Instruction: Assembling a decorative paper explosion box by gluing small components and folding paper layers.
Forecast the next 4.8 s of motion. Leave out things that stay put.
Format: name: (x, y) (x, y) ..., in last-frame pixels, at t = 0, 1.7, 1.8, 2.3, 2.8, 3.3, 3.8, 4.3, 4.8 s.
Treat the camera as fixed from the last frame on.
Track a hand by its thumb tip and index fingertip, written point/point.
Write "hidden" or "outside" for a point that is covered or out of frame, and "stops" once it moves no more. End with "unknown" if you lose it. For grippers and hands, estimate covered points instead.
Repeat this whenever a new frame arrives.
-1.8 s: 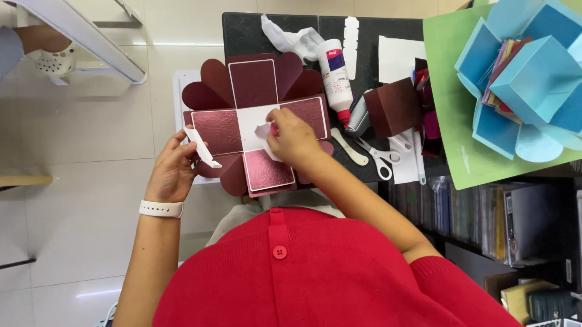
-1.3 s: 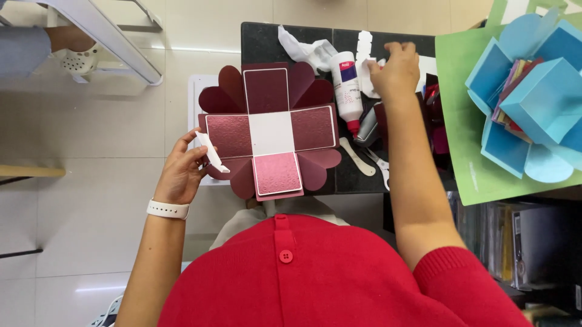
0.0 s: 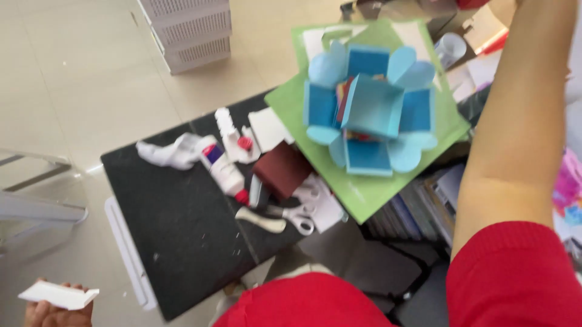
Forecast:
narrow folded white paper strip: (59, 294) (107, 272) (107, 271) (133, 253) (126, 253) (126, 242) (147, 240) stops
wide U-folded white paper piece: (240, 148) (240, 148) (240, 148) (240, 148) (236, 143) (231, 133) (160, 225) (155, 232) (152, 232)
left hand: (43, 298)/(43, 278) (90, 275)/(88, 264) (91, 277)/(90, 266) (121, 258)/(117, 244) (116, 256)/(111, 241) (119, 243)/(116, 230) (142, 238)/(138, 227) stops

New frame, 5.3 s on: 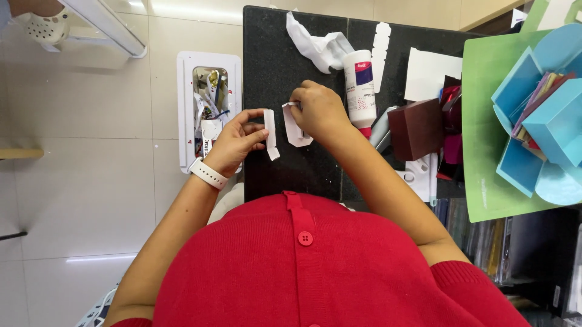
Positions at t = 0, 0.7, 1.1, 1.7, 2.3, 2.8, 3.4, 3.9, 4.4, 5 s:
narrow folded white paper strip: (270, 134) (271, 133) (274, 139) (270, 138) (281, 138) (289, 133) (287, 130) (286, 130) (284, 130) (275, 130)
wide U-folded white paper piece: (296, 126) (302, 126) (299, 128) (308, 121) stops
white glue bottle with red cap: (359, 91) (359, 91) (359, 91) (359, 89) (369, 79) (354, 72) (350, 72) (350, 75) (385, 64) (364, 88)
left hand: (269, 132)/(266, 111) (269, 133)/(267, 109) (273, 138)/(269, 112) (270, 140)/(266, 115) (276, 137)/(273, 114) (287, 133)/(281, 115) (286, 130)/(279, 112) (286, 129)/(277, 112) (278, 130)/(275, 115) (267, 126)/(272, 111)
right hand: (296, 105)/(295, 100) (297, 108)/(293, 106) (293, 112)/(288, 103) (349, 93)/(363, 73) (353, 79)/(368, 72) (352, 67)/(359, 61) (344, 71)/(358, 62) (345, 77)/(359, 64) (397, 53)/(384, 53) (349, 85)/(392, 54)

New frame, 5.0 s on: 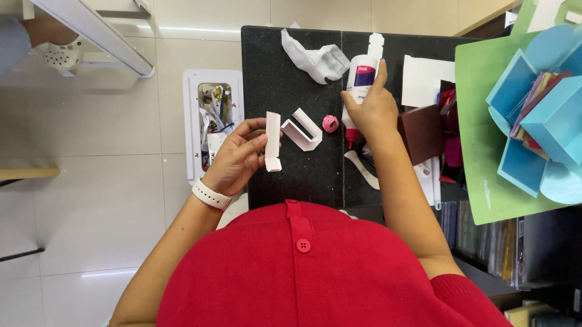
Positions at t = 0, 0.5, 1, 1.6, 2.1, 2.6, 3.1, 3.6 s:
narrow folded white paper strip: (273, 141) (279, 136) (278, 135) (258, 147) (261, 149) (264, 146) (273, 145) (273, 144)
wide U-folded white paper piece: (302, 131) (302, 131) (302, 131) (302, 131) (309, 132) (295, 143) (290, 144) (288, 142)
left hand: (265, 137)/(269, 123) (275, 134)/(275, 115) (276, 134)/(274, 115) (253, 144)/(251, 131) (258, 145)/(255, 132) (264, 144)/(260, 126) (273, 145)/(269, 123) (272, 145)/(269, 123)
right hand: (344, 93)/(384, 62) (309, 126)/(281, 111) (300, 129)/(277, 109) (318, 68)/(327, 64) (301, 131)/(294, 110) (285, 122)/(287, 121) stops

